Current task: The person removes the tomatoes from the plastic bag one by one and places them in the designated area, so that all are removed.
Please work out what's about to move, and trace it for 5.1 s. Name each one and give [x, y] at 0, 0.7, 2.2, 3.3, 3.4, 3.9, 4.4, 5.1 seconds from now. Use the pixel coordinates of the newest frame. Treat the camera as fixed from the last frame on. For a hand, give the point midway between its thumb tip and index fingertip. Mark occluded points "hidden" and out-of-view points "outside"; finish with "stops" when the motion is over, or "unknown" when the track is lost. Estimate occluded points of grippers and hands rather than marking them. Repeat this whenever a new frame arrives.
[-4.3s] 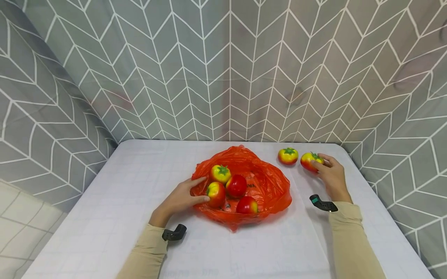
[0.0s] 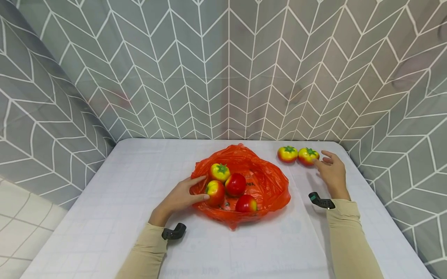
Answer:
right hand: [320, 155] [318, 151] [292, 153] [272, 164] [270, 165] [262, 172] [252, 180] [245, 195]

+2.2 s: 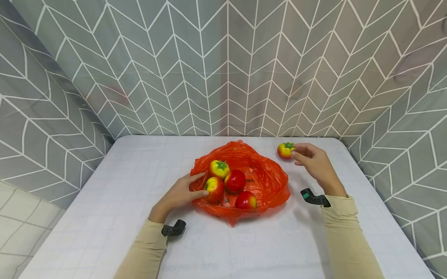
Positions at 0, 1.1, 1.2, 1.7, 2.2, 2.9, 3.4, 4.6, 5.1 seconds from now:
red and yellow tomato: [246, 201] [246, 201] [246, 201] [246, 201] [246, 201] [246, 201] [246, 201] [247, 192] [250, 183]
right hand: [292, 150] [271, 161] [269, 162] [262, 169] [251, 177] [244, 192] [242, 198] [243, 187] [246, 178]

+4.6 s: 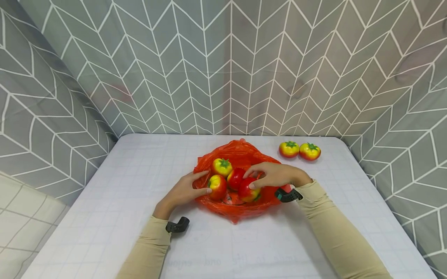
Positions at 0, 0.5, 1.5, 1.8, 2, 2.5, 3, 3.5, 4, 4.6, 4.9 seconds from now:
red and yellow tomato: [249, 190] [253, 181] [261, 168] [265, 166] [270, 162] [279, 159] [284, 158] [286, 158] [289, 158] [295, 156] [297, 157]
right hand: [246, 185] [248, 175] [261, 161] [265, 159] [270, 156] [280, 152] [285, 150] [287, 152] [288, 151] [295, 150] [297, 150]

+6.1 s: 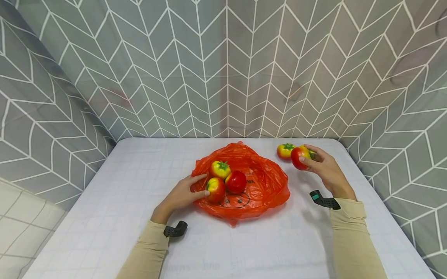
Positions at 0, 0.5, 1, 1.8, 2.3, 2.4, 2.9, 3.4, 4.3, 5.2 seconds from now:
red and yellow tomato: [301, 158] [301, 161] [299, 164] [297, 167] [296, 169] [296, 169] [296, 170] [295, 167] stops
right hand: [302, 152] [302, 155] [299, 161] [295, 166] [294, 169] [294, 169] [298, 167] [297, 165] [298, 164] [305, 160]

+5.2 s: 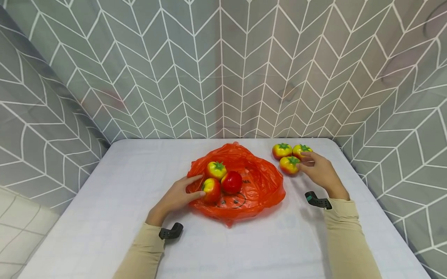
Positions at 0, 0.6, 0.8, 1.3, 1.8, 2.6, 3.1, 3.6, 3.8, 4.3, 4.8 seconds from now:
right hand: [300, 159] [297, 157] [297, 155] [291, 155] [284, 153] [273, 148] [261, 151] [251, 155] [247, 155] [240, 159] [236, 164]

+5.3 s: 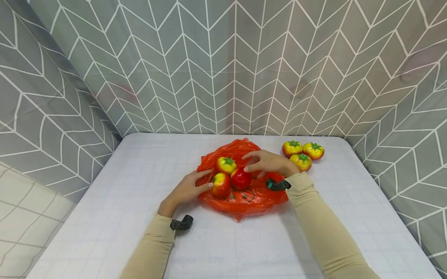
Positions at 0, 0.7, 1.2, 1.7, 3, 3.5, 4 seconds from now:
red and yellow tomato: [241, 178] [241, 178] [241, 177] [241, 178] [248, 167] [251, 165] [258, 165]
right hand: [242, 166] [237, 171] [238, 173] [238, 174] [247, 162] [251, 161] [256, 162]

